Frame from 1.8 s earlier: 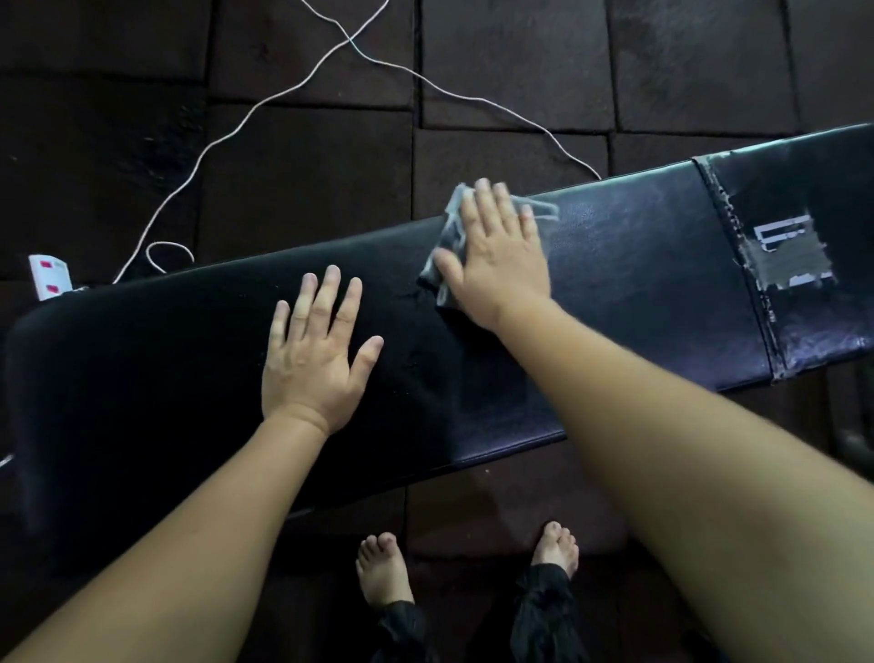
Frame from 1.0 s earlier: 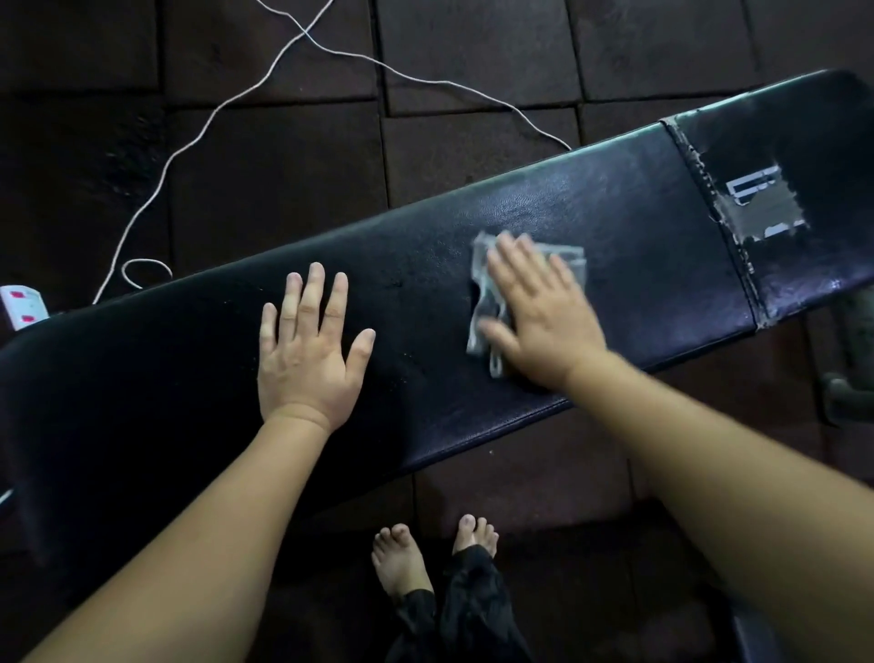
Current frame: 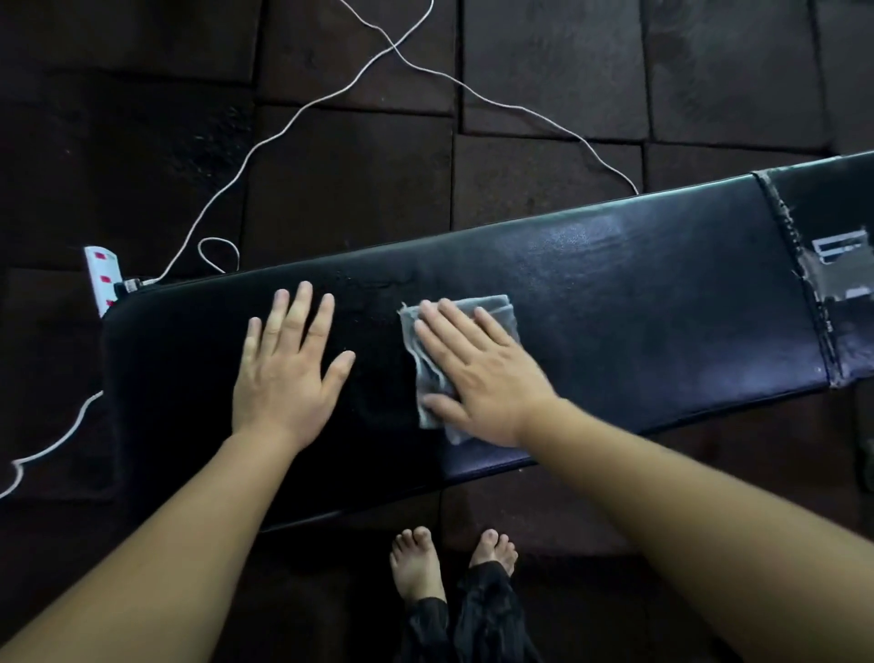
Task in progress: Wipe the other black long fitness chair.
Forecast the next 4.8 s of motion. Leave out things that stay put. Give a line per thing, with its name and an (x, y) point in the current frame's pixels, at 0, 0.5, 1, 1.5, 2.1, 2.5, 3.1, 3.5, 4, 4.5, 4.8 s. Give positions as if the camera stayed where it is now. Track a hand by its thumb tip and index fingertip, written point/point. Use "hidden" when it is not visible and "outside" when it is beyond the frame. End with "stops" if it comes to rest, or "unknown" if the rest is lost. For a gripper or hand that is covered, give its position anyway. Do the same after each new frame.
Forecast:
grey-blue cleaning cloth: (456, 358) (407, 339) (415, 319) (431, 394) (417, 416) (427, 356) (330, 296) (350, 284) (372, 338) (344, 347) (288, 438)
left hand: (344, 348)/(318, 296) (328, 382)/(303, 325) (326, 379)/(303, 324) (327, 378)/(303, 322) (328, 381)/(305, 324) (321, 383)/(303, 323) (212, 389)/(193, 333) stops
right hand: (430, 394)/(426, 319) (369, 376)/(376, 301) (368, 348)/(387, 277) (383, 415)/(418, 347) (372, 443)/(397, 369) (373, 369)/(417, 305) (281, 318)/(312, 248) (307, 303)/(339, 236) (324, 359)/(359, 293) (299, 369)/(326, 301) (258, 482)/(257, 397)

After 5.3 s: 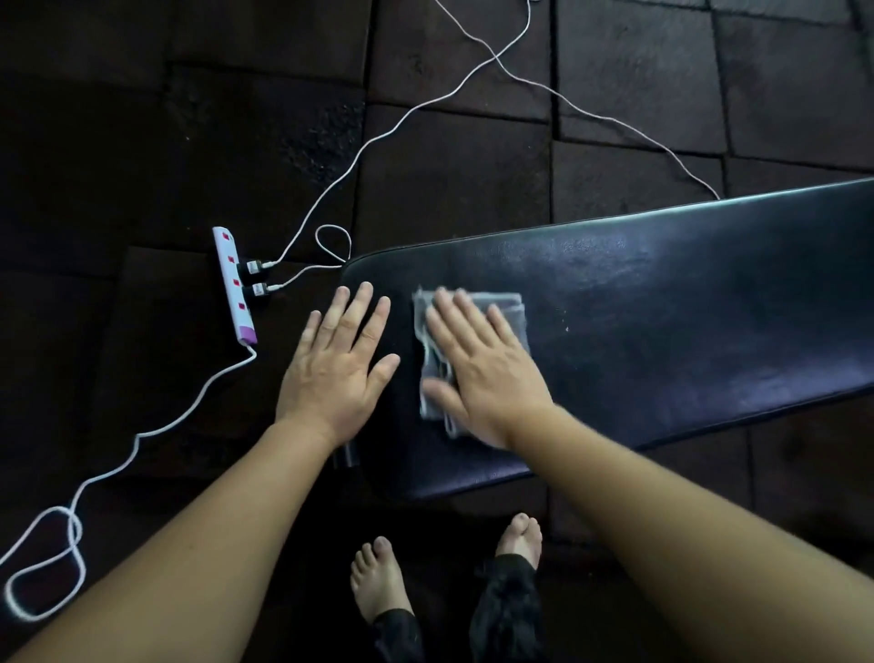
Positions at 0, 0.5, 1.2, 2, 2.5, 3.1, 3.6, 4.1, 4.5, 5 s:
grey-blue cleaning cloth: (467, 354) (464, 332) (453, 386) (392, 293) (389, 310) (399, 398) (410, 383) (405, 359) (423, 412) (588, 382)
left hand: (391, 356)/(378, 300) (389, 351)/(377, 296) (345, 354)/(332, 298) (356, 419)/(338, 342) (362, 439)/(344, 357) (363, 456)/(346, 373) (372, 477)/(345, 385) (372, 478)/(349, 401) (368, 473)/(348, 393) (411, 548)/(395, 404)
right hand: (427, 377)/(437, 307) (418, 352)/(442, 284) (403, 402)/(437, 333) (346, 313)/(354, 251) (343, 337)/(349, 270) (356, 427)/(359, 353) (367, 410)/(375, 337) (352, 388)/(372, 314) (392, 428)/(385, 377) (606, 391)/(580, 347)

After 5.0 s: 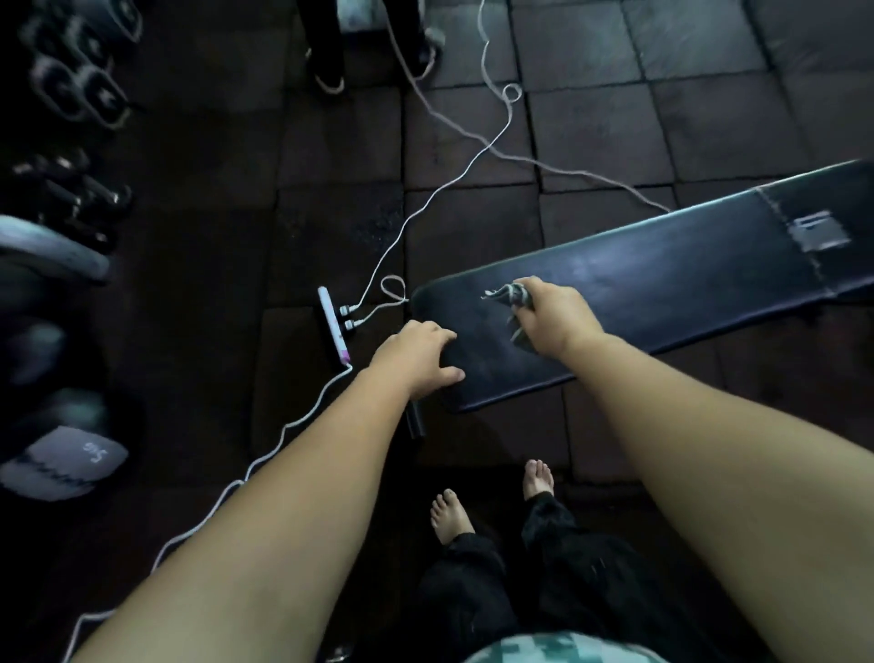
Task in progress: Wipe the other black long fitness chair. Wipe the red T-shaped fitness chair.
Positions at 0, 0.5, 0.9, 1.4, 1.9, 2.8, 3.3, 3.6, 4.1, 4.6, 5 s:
grey-blue cleaning cloth: (516, 303) (822, 291) outside outside outside outside outside outside outside outside outside
left hand: (463, 371)/(452, 329) (704, 320)/(707, 268) outside outside outside outside outside outside outside outside outside
right hand: (520, 304)/(514, 294) (822, 295)/(811, 279) outside outside outside outside outside outside outside outside outside

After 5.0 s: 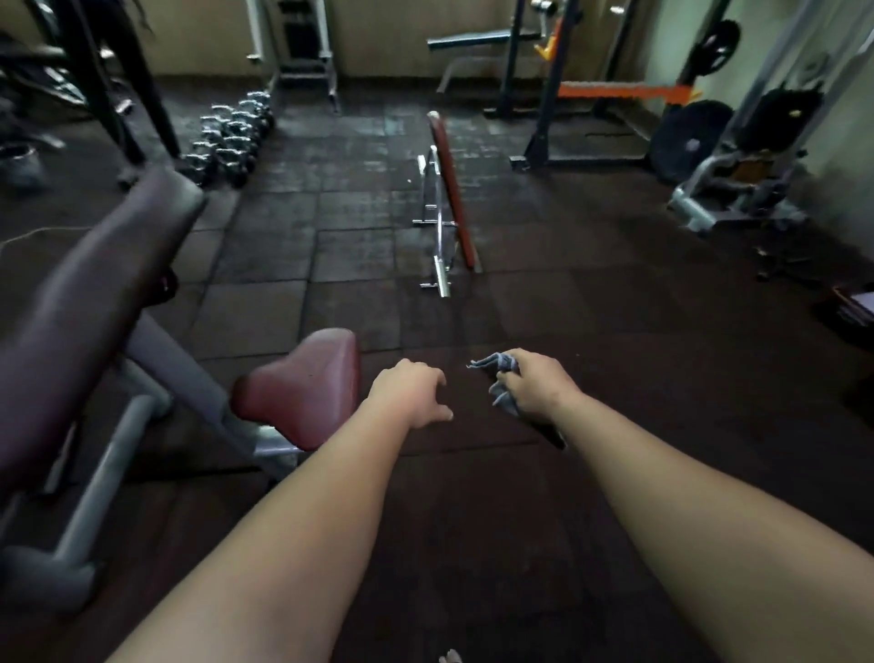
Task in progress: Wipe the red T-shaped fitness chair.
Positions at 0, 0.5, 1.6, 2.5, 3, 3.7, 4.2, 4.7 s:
grey-blue cleaning cloth: (501, 377) (393, 304) (292, 367) (304, 372) (310, 370) (290, 370) (307, 356) (312, 358)
left hand: (452, 413)/(443, 382) (359, 348)/(336, 343) (292, 391)/(265, 401) (296, 402)/(271, 412) stops
right hand: (508, 372)/(495, 370) (394, 300)/(381, 305) (297, 369)/(284, 372) (312, 383)/(283, 388) (319, 383)/(290, 385) (292, 385)/(264, 382) (315, 363)/(286, 367) (325, 366)/(295, 371)

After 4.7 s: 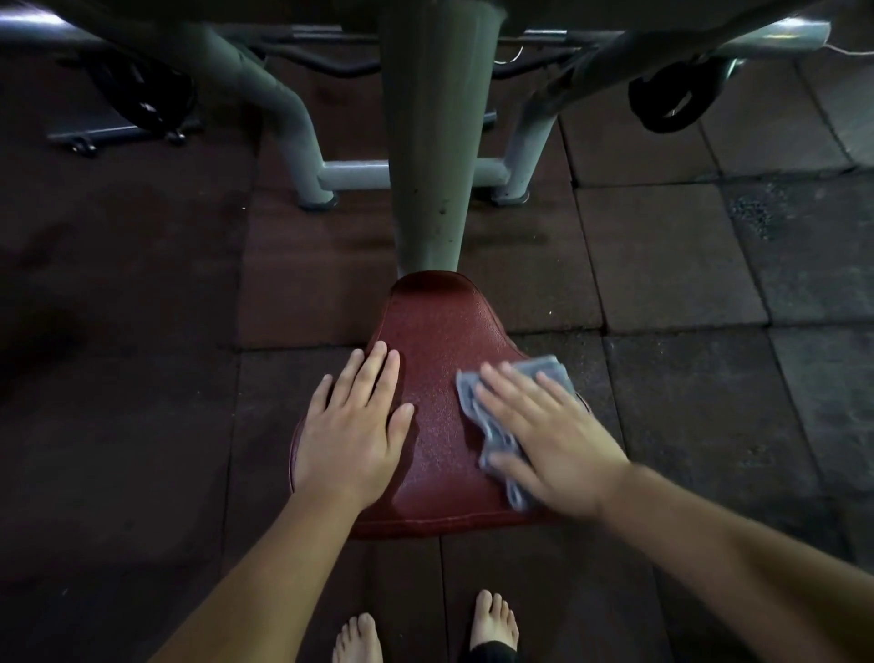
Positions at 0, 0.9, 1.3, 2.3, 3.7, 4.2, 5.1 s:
grey-blue cleaning cloth: (511, 420) (456, 316) (512, 433) (380, 452) (349, 415) (337, 457) (353, 422)
left hand: (405, 401)/(390, 352) (402, 401)/(388, 354) (404, 401)/(390, 351) (291, 494)/(281, 428) (300, 512)/(283, 442) (294, 518)/(282, 442) (304, 518)/(280, 436)
right hand: (489, 456)/(481, 386) (424, 313)/(459, 267) (461, 454)/(488, 388) (336, 489)/(350, 416) (296, 439)/(308, 381) (291, 496)/(295, 430) (315, 453)/(317, 396)

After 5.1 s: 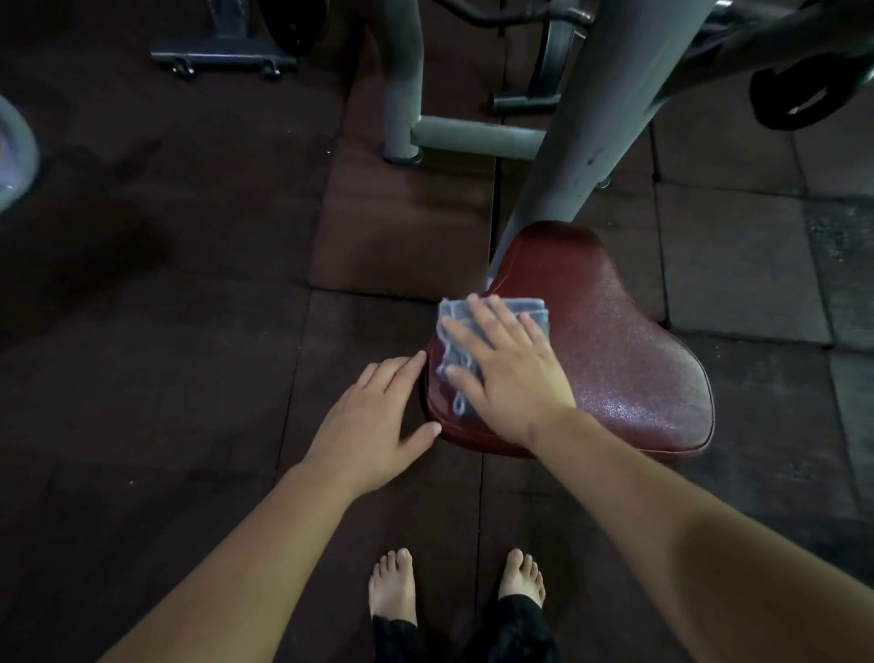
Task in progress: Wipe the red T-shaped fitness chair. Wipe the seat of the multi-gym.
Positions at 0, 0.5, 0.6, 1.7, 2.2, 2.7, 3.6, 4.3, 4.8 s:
grey-blue cleaning cloth: (489, 343) (573, 270) (569, 273) (579, 297) (540, 346) (494, 343) (387, 402) hidden hidden
left hand: (438, 420)/(419, 344) (445, 416)/(431, 331) (448, 415)/(430, 329) (449, 413)/(427, 328) (449, 417)/(423, 326) (446, 418)/(425, 329) (324, 470)/(294, 376) unknown
right hand: (453, 364)/(453, 316) (525, 272)/(548, 233) (523, 270)/(552, 233) (532, 312)/(563, 257) (512, 354)/(542, 296) (454, 356)/(469, 297) (396, 426)/(380, 374) unknown

